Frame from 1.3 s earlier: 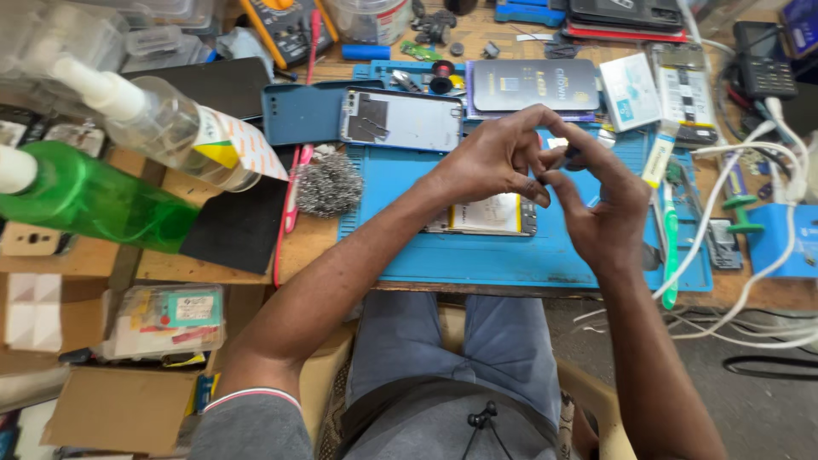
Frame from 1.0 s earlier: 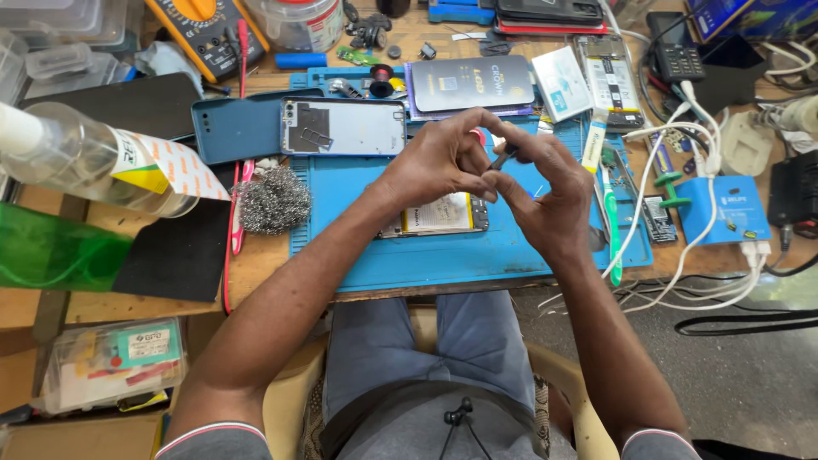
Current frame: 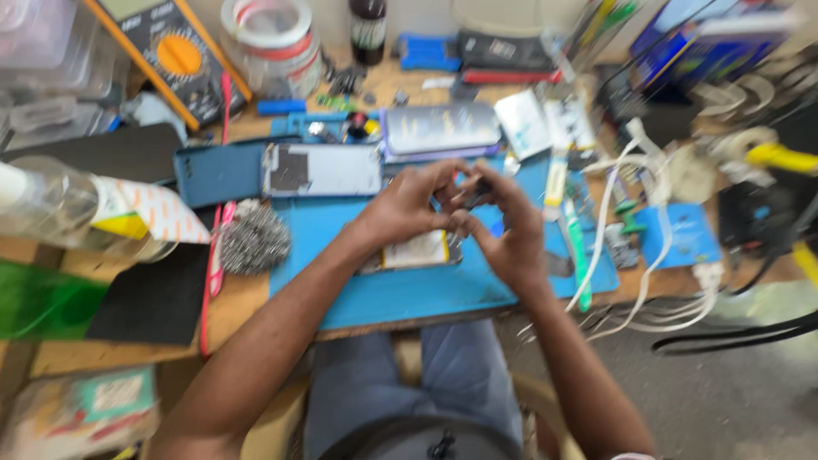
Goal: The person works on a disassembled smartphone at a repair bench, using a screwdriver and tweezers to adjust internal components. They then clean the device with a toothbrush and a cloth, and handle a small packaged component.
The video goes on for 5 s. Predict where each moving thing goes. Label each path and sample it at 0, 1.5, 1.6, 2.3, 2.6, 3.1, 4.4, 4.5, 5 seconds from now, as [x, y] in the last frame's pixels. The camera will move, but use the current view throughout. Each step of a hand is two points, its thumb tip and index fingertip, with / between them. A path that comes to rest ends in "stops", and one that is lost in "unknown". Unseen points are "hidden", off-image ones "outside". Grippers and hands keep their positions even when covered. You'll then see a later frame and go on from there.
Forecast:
black precision screwdriver: [473, 195] [583, 268] [581, 275] [552, 283] [553, 279] [530, 237] [535, 226] [533, 227] [537, 232]
left hand: [457, 226]/[470, 174] [406, 236]/[408, 229] [407, 245]/[412, 232] [492, 323]/[485, 289] [500, 321]/[493, 287] [531, 263]/[542, 218] [528, 249]/[533, 205] [526, 254]/[522, 208] [531, 255]/[525, 211]
right hand: [454, 218]/[478, 165] [549, 272]/[634, 246] [547, 275]/[624, 249] [530, 290]/[577, 256] [528, 284]/[571, 251] [514, 249]/[526, 210] [523, 242]/[552, 195] [524, 243]/[552, 196] [527, 247]/[563, 198]

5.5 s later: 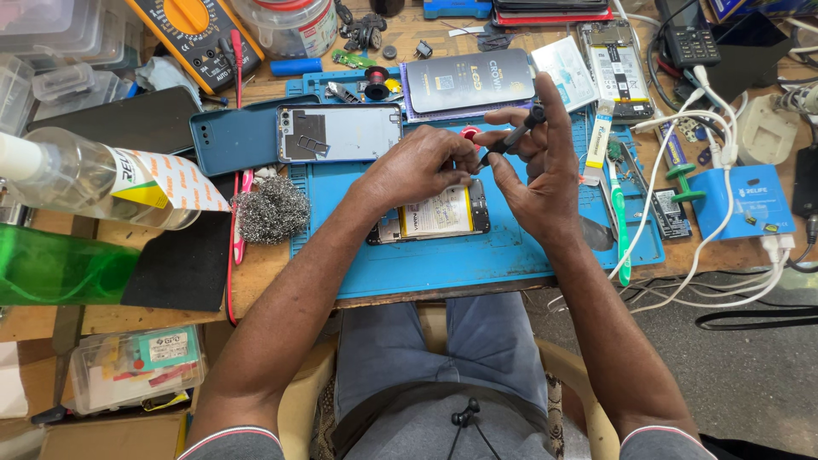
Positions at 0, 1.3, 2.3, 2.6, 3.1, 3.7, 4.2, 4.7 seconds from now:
black precision screwdriver: [509, 139] [505, 146] [493, 130] [496, 131] [506, 127] [507, 131] [518, 126] [571, 107]
left hand: [469, 183]/[472, 169] [463, 207]/[457, 178] [498, 166]/[506, 115] [494, 164]/[505, 113] [493, 155]/[501, 105] [466, 162]/[481, 137] [474, 175]/[473, 163] [481, 164]/[481, 159]
right hand: [491, 157]/[546, 89] [482, 154]/[514, 103] [479, 155]/[503, 97] [484, 154]/[513, 98] [490, 143]/[515, 82] [489, 153]/[520, 75] [500, 147]/[556, 74] [547, 133]/[638, 81]

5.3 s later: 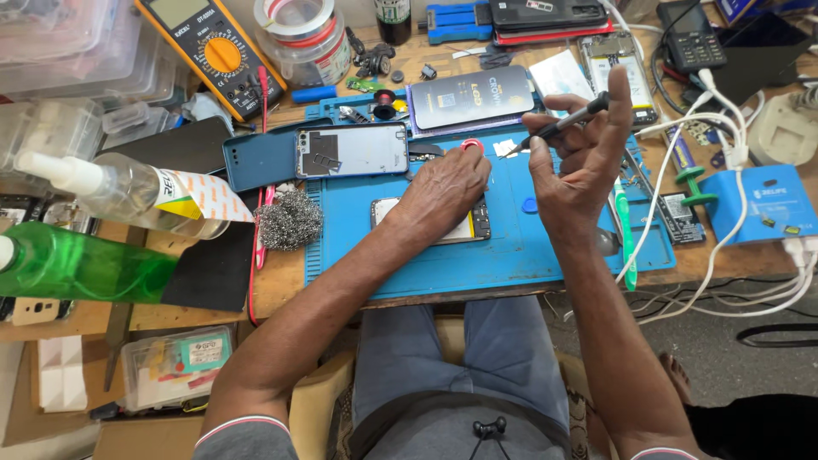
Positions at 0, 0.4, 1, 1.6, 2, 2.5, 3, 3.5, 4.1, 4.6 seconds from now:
black precision screwdriver: [559, 126] [555, 119] [544, 117] [528, 168] [518, 167] [501, 164] [503, 159] [505, 162] [505, 166] [528, 156]
left hand: [482, 183]/[477, 175] [477, 174]/[474, 171] [386, 130]/[377, 125] [467, 232]/[473, 176] [471, 231]/[474, 176] [492, 207]/[505, 141] [507, 193]/[523, 126] [508, 206]/[509, 143] [506, 201]/[507, 148] [485, 180]/[488, 167]
right hand: [537, 146]/[621, 89] [534, 138]/[614, 84] [528, 135]/[599, 81] [510, 181]/[554, 130] [503, 180]/[541, 128] [484, 182]/[500, 130] [497, 174]/[504, 127] [497, 173]/[512, 131] [493, 180]/[511, 128] [514, 175]/[557, 109]

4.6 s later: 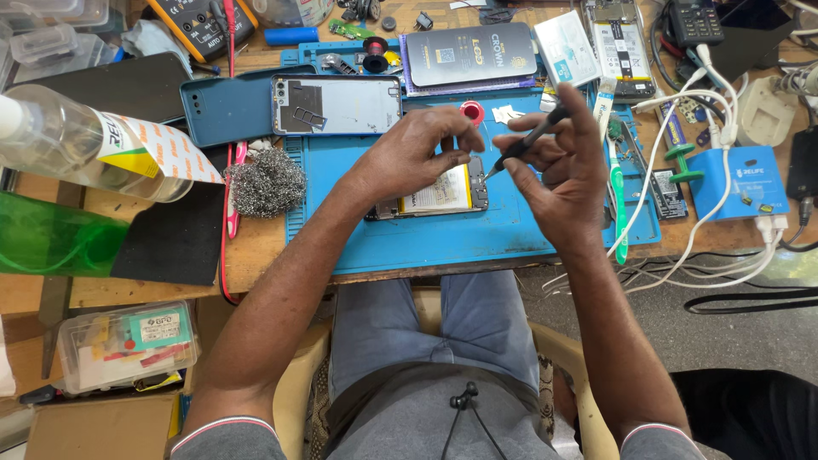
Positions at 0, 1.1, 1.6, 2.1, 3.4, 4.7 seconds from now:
black precision screwdriver: [525, 142] [558, 163] [535, 170] [536, 173] [545, 158] hidden
opened smartphone with exposed battery: [429, 189] [429, 189] [429, 189] [429, 189] [445, 185] [478, 188]
left hand: [474, 163]/[478, 149] [363, 116]/[373, 106] [456, 179]/[448, 157] [469, 182]/[465, 161] [458, 220]/[458, 146] [498, 146]/[500, 152]
right hand: [507, 160]/[563, 93] [537, 177]/[618, 139] [514, 185]/[573, 132] [519, 189]/[569, 138] [534, 165]/[540, 126] [520, 143]/[519, 133]

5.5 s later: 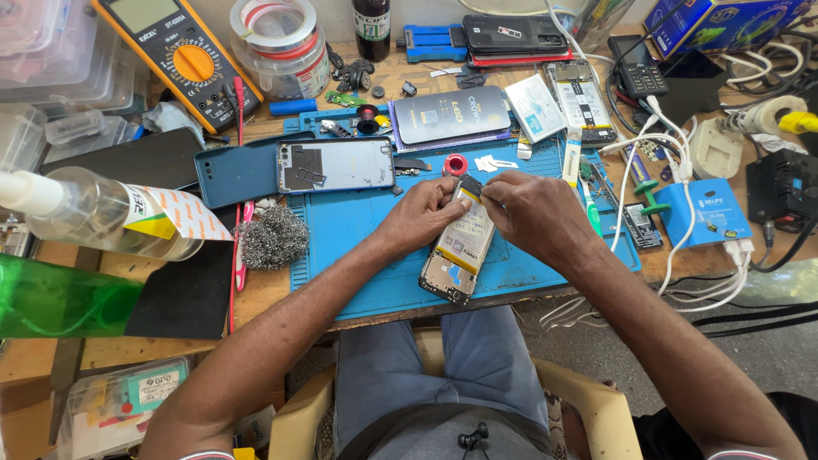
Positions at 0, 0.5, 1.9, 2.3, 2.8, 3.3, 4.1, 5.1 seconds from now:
opened smartphone with exposed battery: [461, 240] [460, 243] [455, 247] [430, 229] [414, 237] [423, 232] [426, 232] [434, 240]
silver metal tweezers: hidden hidden hidden hidden [580, 211] [584, 206] [576, 201] [561, 199]
left hand: [469, 202]/[469, 209] [471, 204]/[475, 206] [465, 208]/[459, 210] [442, 199]/[454, 187] [448, 241]/[448, 198] [449, 268]/[445, 200] [450, 271]/[456, 202] [463, 232]/[461, 213]
right hand: [485, 202]/[490, 199] [487, 197]/[489, 192] [470, 193]/[465, 177] [587, 165]/[574, 151] [585, 223]/[606, 231] [590, 226]/[607, 226] [559, 220]/[568, 189] [507, 211]/[537, 194]

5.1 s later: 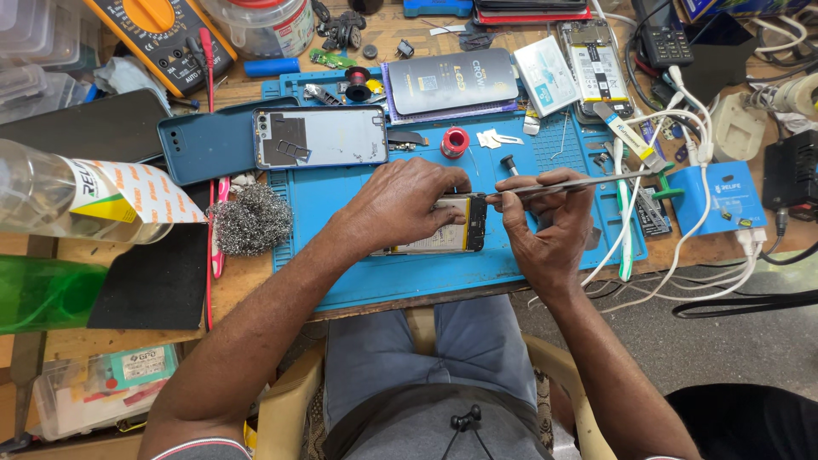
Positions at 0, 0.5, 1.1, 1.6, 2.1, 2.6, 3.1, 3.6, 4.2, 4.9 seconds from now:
silver metal tweezers: [569, 185] [549, 168] [543, 149] [560, 169] [548, 180] [561, 143] [550, 170] [554, 272] [553, 303] [548, 306]
left hand: [460, 219]/[460, 197] [460, 218]/[462, 199] [466, 219]/[476, 188] [465, 221]/[474, 194] [464, 221]/[472, 194] [472, 207]/[472, 201] [459, 187]/[466, 184] [465, 195]/[457, 185] [473, 196]/[468, 188] [474, 186]/[480, 181]
right hand: [508, 197]/[543, 179] [517, 180]/[542, 160] [520, 169]/[533, 144] [518, 185]/[544, 164] [516, 188]/[544, 170] [521, 174]/[540, 149] [527, 178]/[548, 156] [502, 254]/[505, 241] [505, 262]/[511, 255] [506, 256]/[514, 251]

